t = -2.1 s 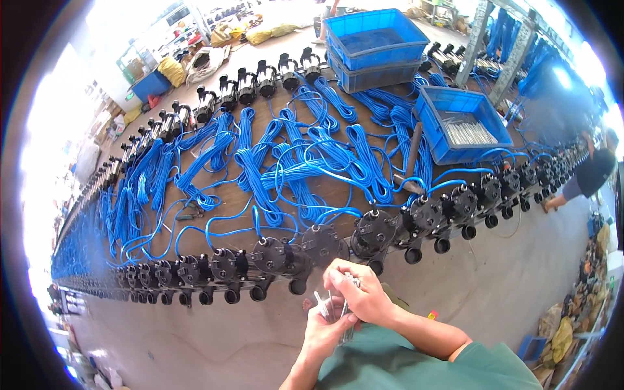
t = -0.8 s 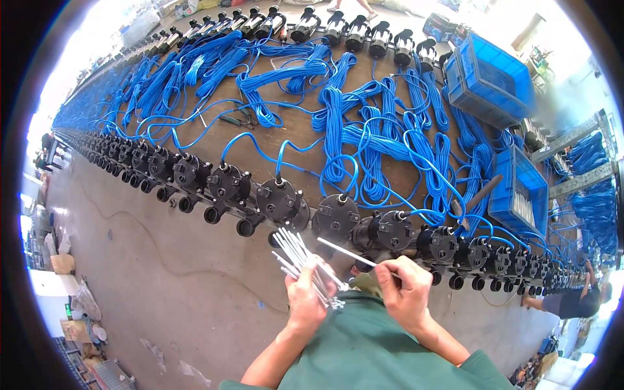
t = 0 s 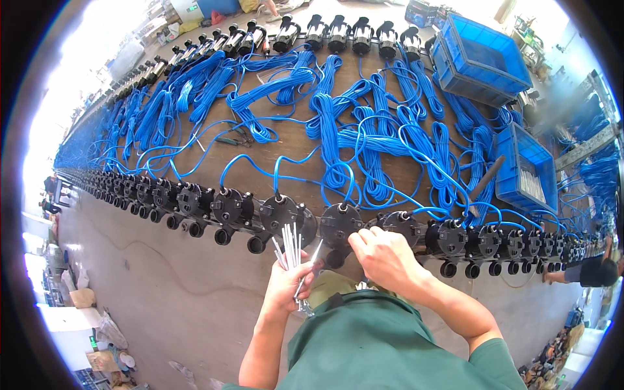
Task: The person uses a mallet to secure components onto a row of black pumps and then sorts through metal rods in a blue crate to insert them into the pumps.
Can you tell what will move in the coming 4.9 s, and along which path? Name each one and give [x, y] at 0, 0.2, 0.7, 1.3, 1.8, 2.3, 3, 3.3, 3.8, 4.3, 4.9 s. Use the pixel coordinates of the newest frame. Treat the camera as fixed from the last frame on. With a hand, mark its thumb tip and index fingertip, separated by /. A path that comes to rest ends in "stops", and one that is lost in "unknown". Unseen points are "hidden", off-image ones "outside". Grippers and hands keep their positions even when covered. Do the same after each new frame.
bundle of long metal rods: [295, 268] [305, 265] [300, 265] [287, 283] [305, 273] [302, 271] [287, 287] stops
pair of long metal rods: hidden hidden hidden hidden hidden hidden [338, 190] [340, 189] [338, 189] [315, 200] [376, 196]
left hand: [312, 262]/[307, 256] [321, 256]/[317, 250] [305, 252]/[312, 250] [289, 273]/[296, 266] [301, 262]/[313, 256] [298, 261]/[311, 252] [288, 275]/[299, 271] [288, 275]/[297, 267] [289, 274]/[298, 265] [293, 273]/[302, 265] [289, 279]/[297, 270]
right hand: [364, 257]/[358, 242] [337, 267]/[344, 238] [309, 243]/[319, 237] [320, 298]/[327, 281] [338, 287]/[343, 281] [338, 282]/[346, 279] [351, 185]/[367, 180] [357, 185]/[373, 181] [354, 184]/[371, 180] [327, 196]/[343, 190] [384, 186]/[397, 187]

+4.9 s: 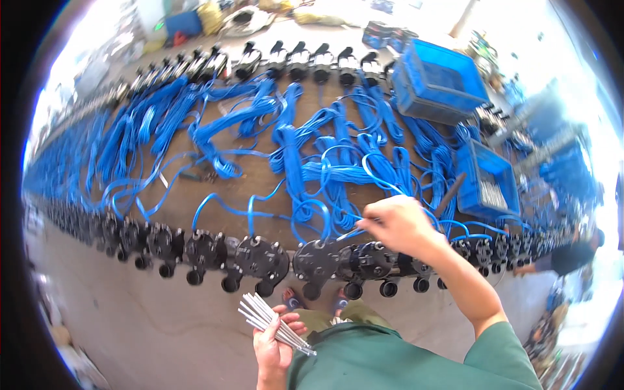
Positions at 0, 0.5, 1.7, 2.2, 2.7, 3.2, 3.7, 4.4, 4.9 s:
bundle of long metal rods: [275, 324] [288, 325] [346, 307] [329, 307] [337, 298] [342, 290] [340, 283] [339, 293] [332, 314]
long metal rod: hidden hidden [363, 305] [415, 285] hidden hidden hidden hidden hidden
left hand: [275, 317]/[280, 307] [286, 317]/[291, 306] [355, 301]/[363, 298] [344, 303]/[343, 295] [349, 295]/[353, 291] [351, 280]/[354, 281] [349, 270]/[352, 278] [347, 283]/[351, 287] [332, 303]/[341, 299]
right hand: [363, 222]/[374, 222] [338, 237]/[334, 235] [375, 317]/[378, 313] [430, 286]/[433, 288] [410, 278]/[416, 279] [384, 298]/[386, 276] [374, 291]/[370, 275] [383, 292]/[375, 288] [352, 336]/[356, 318]

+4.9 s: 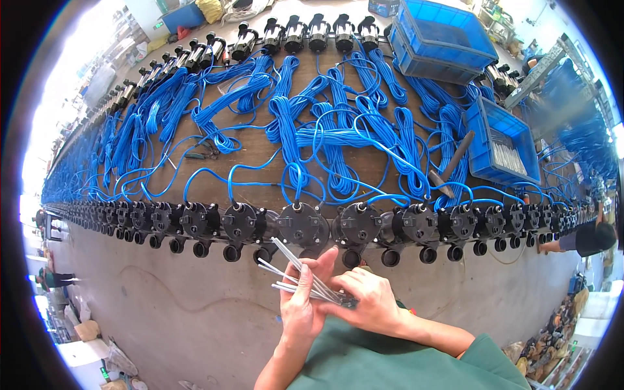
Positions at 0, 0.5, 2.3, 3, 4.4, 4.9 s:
bundle of long metal rods: [304, 279] [312, 283] [323, 187] [330, 199] [376, 293] [380, 283]
pair of long metal rods: hidden hidden hidden hidden [451, 264] [447, 244]
left hand: [303, 267]/[313, 262] [317, 270]/[326, 269] [321, 196]/[318, 199] [355, 195]/[335, 197] [383, 285]/[389, 284] [390, 285]/[384, 280]
right hand: [327, 304]/[333, 285] [338, 290]/[345, 288] [381, 204]/[380, 197] [395, 207]/[396, 195] [468, 266]/[471, 266] [454, 249]/[462, 250]

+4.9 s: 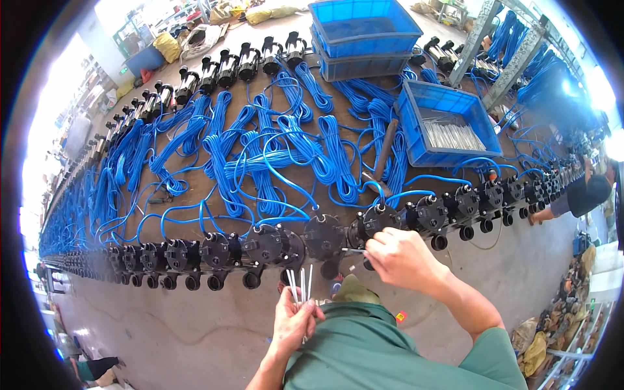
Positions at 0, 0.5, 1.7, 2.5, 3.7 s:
bundle of long metal rods: [300, 297] [287, 268] [308, 217] [262, 237] [340, 206]
left hand: [311, 298]/[306, 294] [293, 280]/[295, 278] [306, 225]/[303, 222] [266, 222]/[283, 228] [342, 221]/[348, 227]
right hand: [369, 256]/[380, 255] [369, 232]/[379, 229] [344, 225]/[350, 221] [332, 237]/[335, 237] [323, 205]/[332, 193]

